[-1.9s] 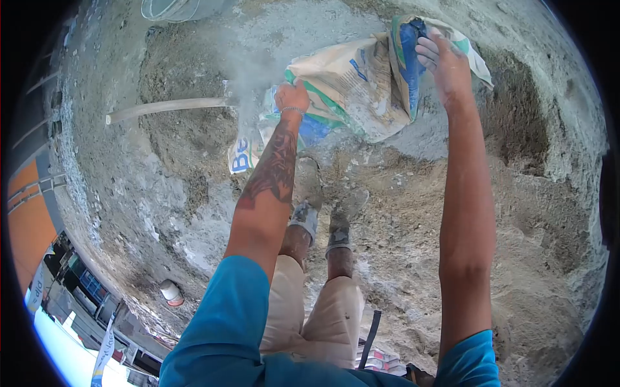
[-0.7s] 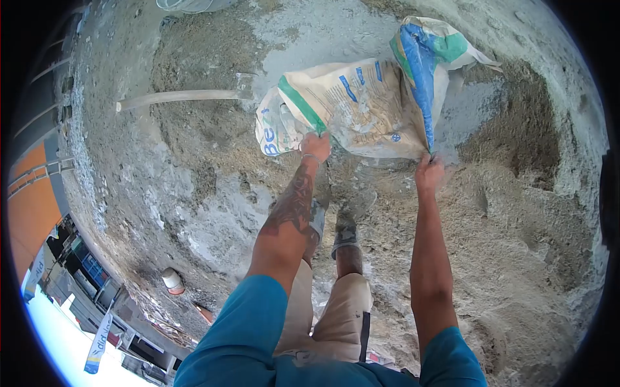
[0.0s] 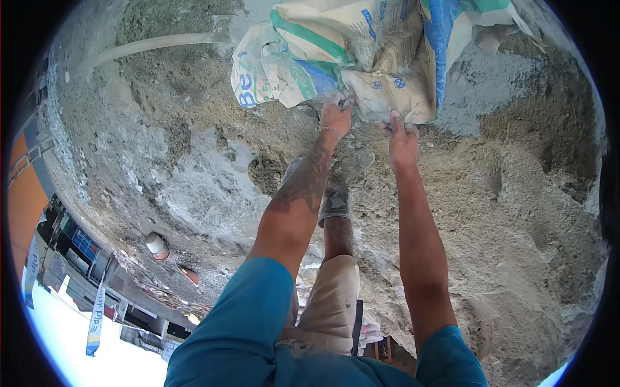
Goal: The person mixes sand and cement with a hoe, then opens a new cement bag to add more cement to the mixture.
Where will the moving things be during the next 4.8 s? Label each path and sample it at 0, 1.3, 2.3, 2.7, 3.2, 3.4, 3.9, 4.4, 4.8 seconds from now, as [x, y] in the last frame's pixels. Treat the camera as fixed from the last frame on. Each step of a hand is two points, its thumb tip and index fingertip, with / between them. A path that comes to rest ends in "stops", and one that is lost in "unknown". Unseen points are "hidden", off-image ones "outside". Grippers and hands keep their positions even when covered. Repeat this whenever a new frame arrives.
paper cement bag: [363, 53] [339, 22] [344, 50] [328, 76] [305, 89] [320, 86] [397, 109] [427, 156] [367, 151]
left hand: [355, 101]/[349, 97] [297, 96]/[290, 102] [220, 49]/[224, 58] [228, 108]/[226, 107] [222, 133]/[228, 139] [214, 124]/[216, 129] [213, 121]/[221, 124] [398, 222]/[377, 193] [267, 182]/[260, 176]
right hand: [395, 112]/[393, 110] [368, 150]/[375, 143] [574, 100]/[569, 118] [507, 166]/[513, 169] [429, 107]/[443, 105] [441, 115]/[449, 114] [548, 162]/[544, 155] [508, 214]/[513, 201] [481, 180]/[507, 168]

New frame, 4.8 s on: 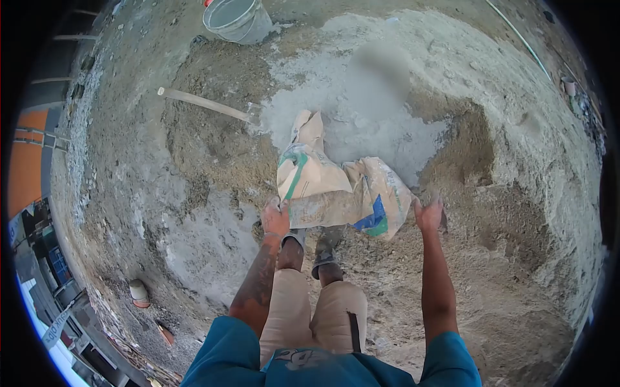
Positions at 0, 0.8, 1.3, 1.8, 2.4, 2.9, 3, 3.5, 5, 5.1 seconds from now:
paper cement bag: [341, 186] [316, 178] [320, 132] [376, 152] [427, 181] [424, 191] [420, 184] [342, 195] hidden hidden
left hand: [285, 201]/[279, 201] [266, 199]/[263, 199] [255, 146]/[252, 151] [397, 197]/[399, 183] [301, 260]/[288, 245] [242, 313]/[247, 315] [238, 290]/[235, 290] [177, 205]/[181, 204] [201, 220]/[203, 221] [201, 232]/[202, 233]
right hand: [415, 200]/[433, 190] [364, 180]/[374, 171] [419, 164]/[424, 158] [410, 193]/[407, 192] [462, 206]/[470, 203] [460, 203]/[468, 203] [446, 210]/[458, 214] [364, 217]/[379, 219] [396, 275]/[398, 271] [374, 283]/[376, 281]

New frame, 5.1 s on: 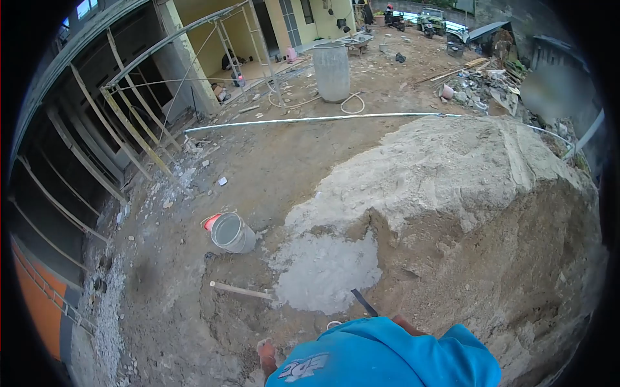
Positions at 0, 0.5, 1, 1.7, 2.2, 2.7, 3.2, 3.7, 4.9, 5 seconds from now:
wooden-handled hoe: [244, 291] [244, 291] [244, 291] [244, 291] [244, 291] [244, 291] [244, 291] [244, 291] [303, 315] [305, 314]
left hand: [268, 338]/[269, 340] [281, 377]/[284, 377] outside outside outside [273, 382]/[277, 386] [237, 359]/[239, 364] [202, 298]/[198, 295] [268, 330]/[271, 328] [272, 328]/[274, 327]
right hand: [388, 319]/[392, 320] [397, 279]/[401, 280] [356, 292]/[358, 288] [352, 294]/[355, 291] [356, 303]/[358, 302] [350, 303]/[352, 302] [337, 311]/[342, 314] [240, 292]/[249, 296] [300, 304]/[300, 308] [313, 300]/[311, 305]

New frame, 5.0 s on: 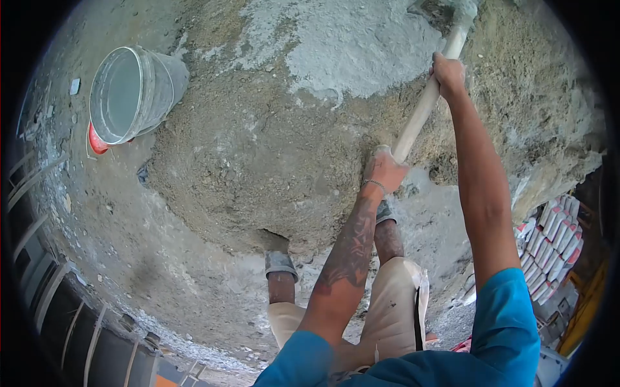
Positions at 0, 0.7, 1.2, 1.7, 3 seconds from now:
wooden-handled hoe: [431, 92] [317, 193] [446, 138] [347, 174] [258, 226]
left hand: [405, 168]/[394, 161] [277, 274]/[268, 265] [379, 235]/[369, 227] [310, 239]/[304, 233] [247, 328]/[239, 322]
right hand: [433, 55]/[431, 67] [316, 169]/[315, 175] [441, 126]/[442, 130] [354, 135]/[353, 140] [240, 230]/[246, 229]

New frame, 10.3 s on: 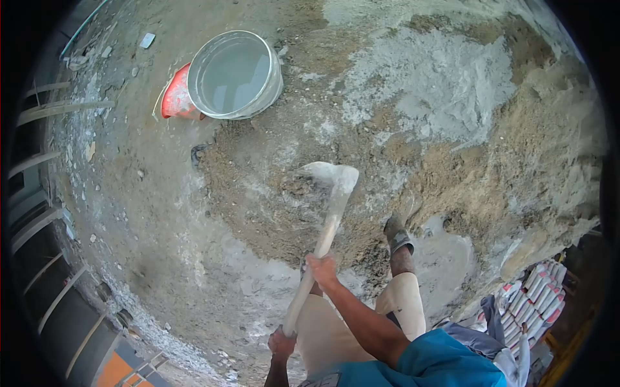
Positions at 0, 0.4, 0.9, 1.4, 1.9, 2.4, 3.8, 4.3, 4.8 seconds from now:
wooden-handled hoe: [322, 247] [430, 94] [389, 145] [398, 123] [347, 191] [468, 106] [337, 196] [475, 130] [458, 152]
left hand: [305, 323]/[296, 318] [412, 160]/[403, 159] [379, 203]/[375, 205] [364, 199]/[357, 192] [328, 291]/[320, 282] [454, 145]/[444, 144] [313, 281]/[306, 276] [415, 196]/[407, 186] [426, 187]/[420, 180]
right hand: [330, 238]/[332, 239] [430, 69]/[434, 76] [389, 120]/[394, 125] [394, 109]/[398, 113] [339, 200]/[347, 196] [474, 71]/[475, 78] [335, 177]/[343, 181] [470, 122]/[473, 122] [461, 139]/[456, 145]

